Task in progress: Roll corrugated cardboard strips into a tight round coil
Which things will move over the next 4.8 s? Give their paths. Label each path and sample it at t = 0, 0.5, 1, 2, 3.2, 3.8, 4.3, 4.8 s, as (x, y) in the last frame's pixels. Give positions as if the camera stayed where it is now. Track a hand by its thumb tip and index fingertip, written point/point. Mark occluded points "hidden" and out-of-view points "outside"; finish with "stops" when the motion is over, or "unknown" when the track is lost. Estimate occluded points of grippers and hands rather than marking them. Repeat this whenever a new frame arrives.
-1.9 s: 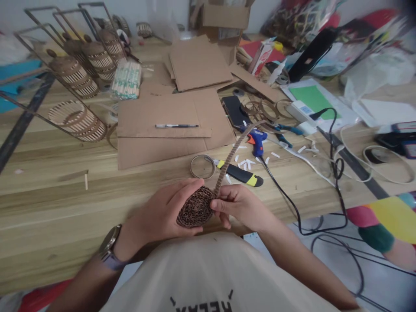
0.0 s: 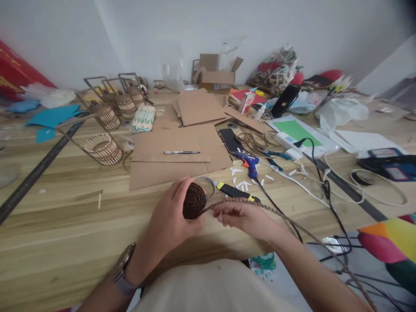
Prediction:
corrugated cardboard coil with loose strip end: (194, 201) (211, 213) (213, 203) (198, 182) (204, 181) (206, 189) (201, 189) (203, 205)
small open woven basket with tall handle: (103, 149) (103, 149) (119, 149) (172, 219) hidden (158, 164) stops
left hand: (196, 209)/(197, 181) (201, 224)/(214, 196) (116, 131)/(119, 125) (143, 177)/(151, 170) unknown
right hand: (214, 214)/(210, 213) (212, 207)/(225, 218) (219, 199)/(235, 210) (207, 176)/(223, 184) (213, 176)/(230, 187) (215, 184)/(229, 199) (212, 187)/(220, 202) (205, 203)/(215, 218)

